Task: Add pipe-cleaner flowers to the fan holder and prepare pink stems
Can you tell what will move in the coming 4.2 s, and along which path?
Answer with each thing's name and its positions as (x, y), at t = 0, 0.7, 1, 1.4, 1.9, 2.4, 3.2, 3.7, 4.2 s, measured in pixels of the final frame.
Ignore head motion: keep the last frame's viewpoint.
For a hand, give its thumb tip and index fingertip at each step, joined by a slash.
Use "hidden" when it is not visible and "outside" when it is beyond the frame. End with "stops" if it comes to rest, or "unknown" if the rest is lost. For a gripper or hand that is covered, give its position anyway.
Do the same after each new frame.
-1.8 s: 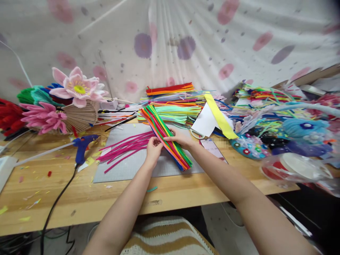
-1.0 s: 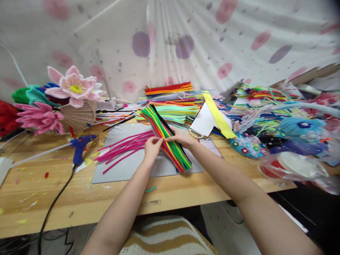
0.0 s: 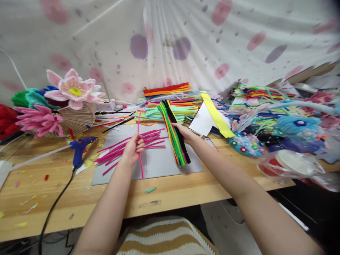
multicolored pipe-cleaner bundle: (174, 133) (166, 134) (168, 136) (172, 136) (178, 133) (165, 139) (163, 138) (167, 137) (167, 142)
magenta pipe cleaner: (139, 144) (159, 142) (156, 141) (157, 142) (128, 138) hidden hidden hidden hidden
magenta pipe cleaner: hidden hidden hidden (159, 137) (129, 136) hidden hidden hidden hidden
left hand: (142, 133)/(141, 138) (169, 132)/(163, 135) (167, 135)/(161, 137) (162, 134)/(160, 136) (135, 138)/(129, 136) (173, 138)/(169, 137) (159, 140)/(155, 134) (164, 138)/(163, 135) (167, 144)/(163, 138)
right hand: (170, 125)/(170, 126) (162, 130)/(161, 124) (162, 131)/(162, 126) (166, 134)/(166, 125) (175, 128)/(174, 125) (162, 132)/(161, 128) (168, 136)/(167, 124) (172, 133)/(170, 128) (171, 140)/(168, 135)

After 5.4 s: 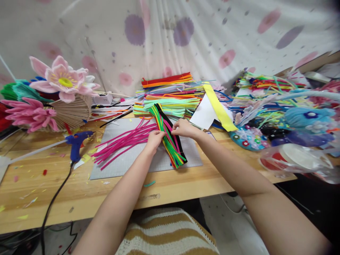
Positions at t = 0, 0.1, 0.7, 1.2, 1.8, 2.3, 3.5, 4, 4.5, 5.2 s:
multicolored pipe-cleaner bundle: (168, 136) (168, 136) (167, 137) (167, 137) (173, 134) (189, 108) (155, 130) (159, 128) (162, 124) (169, 122)
small bunch of magenta pipe cleaners: (170, 132) (170, 132) (170, 134) (166, 135) (169, 130) (145, 125) hidden hidden hidden hidden
magenta pipe cleaner: hidden hidden hidden hidden hidden hidden hidden hidden (158, 132) (152, 124)
left hand: (166, 133)/(165, 135) (166, 133)/(165, 135) (170, 128)/(167, 135) (169, 130)/(168, 133) (170, 125)/(172, 131) (149, 122)/(148, 126) (152, 127)/(158, 128) (158, 130)/(156, 127) (159, 130)/(158, 134) (154, 124)/(152, 128)
right hand: (172, 133)/(173, 134) (171, 132)/(173, 134) (172, 133)/(169, 135) (168, 132)/(168, 119) (167, 130)/(169, 128) (185, 108)/(190, 100) (153, 136)/(155, 118) (159, 133)/(163, 117) (162, 130)/(167, 113) (170, 128)/(174, 112)

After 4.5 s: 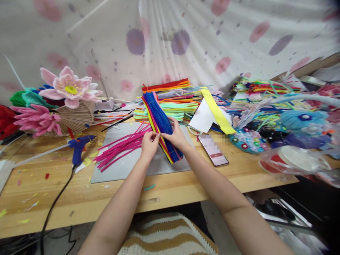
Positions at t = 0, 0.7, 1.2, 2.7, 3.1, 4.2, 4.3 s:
multicolored pipe-cleaner bundle: (162, 127) (169, 126) (178, 123) (168, 129) stops
magenta pipe cleaner: (158, 135) (152, 128) (136, 134) hidden hidden hidden hidden
left hand: (159, 134)/(158, 137) (154, 128)/(152, 132) (134, 140)/(129, 144) (166, 138)/(163, 140) (166, 136)/(164, 139) (169, 137)/(168, 135) (165, 138)/(166, 136)
right hand: (162, 134)/(166, 117) (169, 132)/(173, 116) (178, 129)/(184, 115) (171, 133)/(175, 120) stops

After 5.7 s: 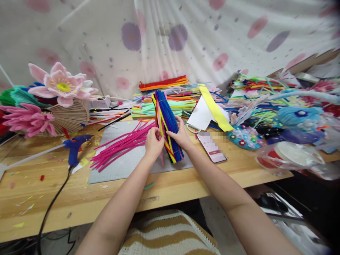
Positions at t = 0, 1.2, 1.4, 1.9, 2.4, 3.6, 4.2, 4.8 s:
multicolored pipe-cleaner bundle: (168, 127) (177, 122) (176, 121) (162, 130) (163, 132) (166, 135) (173, 135) (174, 135)
magenta pipe cleaner: (159, 132) (142, 146) (117, 139) hidden hidden hidden hidden hidden
left hand: (163, 137)/(162, 133) (144, 146)/(140, 147) (119, 141)/(115, 141) (167, 130)/(166, 129) (161, 137)/(162, 132) (164, 141)/(165, 133) (170, 138)/(164, 125) (169, 138)/(169, 135)
right hand: (166, 131)/(173, 115) (175, 125)/(183, 111) (175, 125)/(182, 111) (165, 131)/(166, 120) (169, 135)/(170, 122) (170, 136)/(169, 133) (176, 134)/(179, 125) (172, 137)/(179, 122)

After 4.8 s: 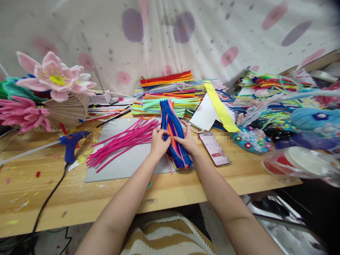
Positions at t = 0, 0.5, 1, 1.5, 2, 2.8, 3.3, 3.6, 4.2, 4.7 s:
multicolored pipe-cleaner bundle: (175, 135) (175, 134) (175, 134) (175, 134) (175, 134) (179, 133) (178, 132) (175, 127) (167, 128) (163, 132)
small bunch of magenta pipe cleaners: hidden hidden hidden (170, 131) (171, 132) (170, 148) (114, 140) (119, 148) hidden hidden
left hand: (170, 137)/(170, 135) (171, 136)/(170, 135) (170, 135)/(169, 139) (172, 136)/(171, 137) (173, 137)/(172, 140) (171, 152)/(170, 157) (107, 146)/(105, 150) (132, 135)/(129, 128) (163, 129)/(164, 127) (165, 138)/(163, 132)
right hand: (173, 137)/(181, 121) (173, 135)/(182, 121) (174, 134)/(182, 120) (174, 136)/(182, 121) (175, 137)/(182, 120) (180, 136)/(187, 123) (180, 135)/(187, 122) (177, 132)/(184, 116) (167, 132)/(173, 116) (163, 139)/(167, 122)

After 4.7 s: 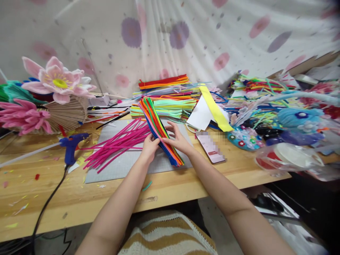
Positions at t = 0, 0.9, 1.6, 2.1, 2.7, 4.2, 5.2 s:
multicolored pipe-cleaner bundle: (161, 132) (164, 135) (161, 133) (157, 135) (154, 137) (154, 139) (154, 143)
left hand: (164, 138)/(162, 132) (165, 142)/(164, 135) (159, 143)/(158, 134) (161, 137)/(158, 131) (152, 144)/(153, 135) (155, 133)/(154, 129) (153, 142)/(155, 134)
right hand: (162, 139)/(166, 123) (165, 140)/(166, 124) (167, 138)/(165, 124) (161, 142)/(161, 123) (165, 139)/(161, 123) (155, 144)/(152, 126) (166, 141)/(160, 125)

